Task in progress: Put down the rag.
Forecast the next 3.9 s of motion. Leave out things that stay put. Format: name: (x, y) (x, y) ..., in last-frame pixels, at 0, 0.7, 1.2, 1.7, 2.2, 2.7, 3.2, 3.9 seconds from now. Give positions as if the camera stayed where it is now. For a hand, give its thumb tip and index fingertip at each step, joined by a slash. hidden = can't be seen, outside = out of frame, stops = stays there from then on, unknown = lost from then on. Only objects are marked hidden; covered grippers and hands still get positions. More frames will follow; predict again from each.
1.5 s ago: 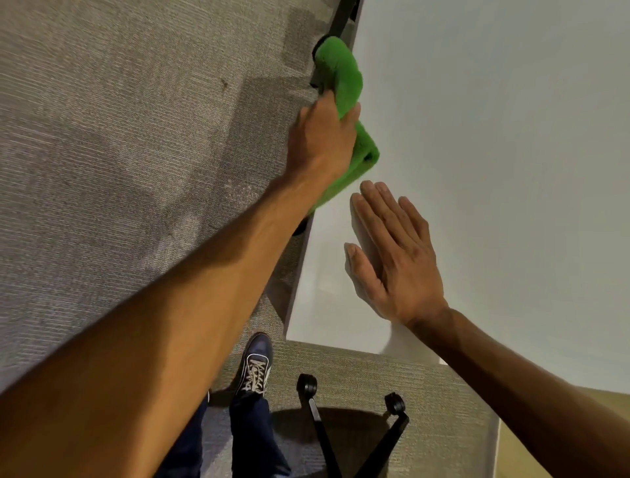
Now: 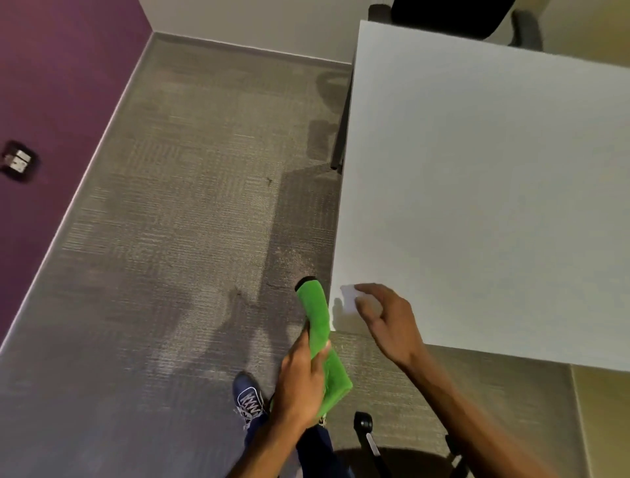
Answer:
green rag with black trim: (323, 345) (415, 357) (428, 327) (443, 335) (586, 349) outside outside outside
left hand: (326, 343)/(316, 319) (336, 312)/(346, 320) (377, 338)/(368, 315) (392, 319)/(392, 297) (547, 324)/(549, 305) outside outside outside
right hand: (359, 295)/(353, 288) (415, 332)/(413, 331) (505, 327)/(511, 325) (522, 369)/(524, 366) outside outside outside outside

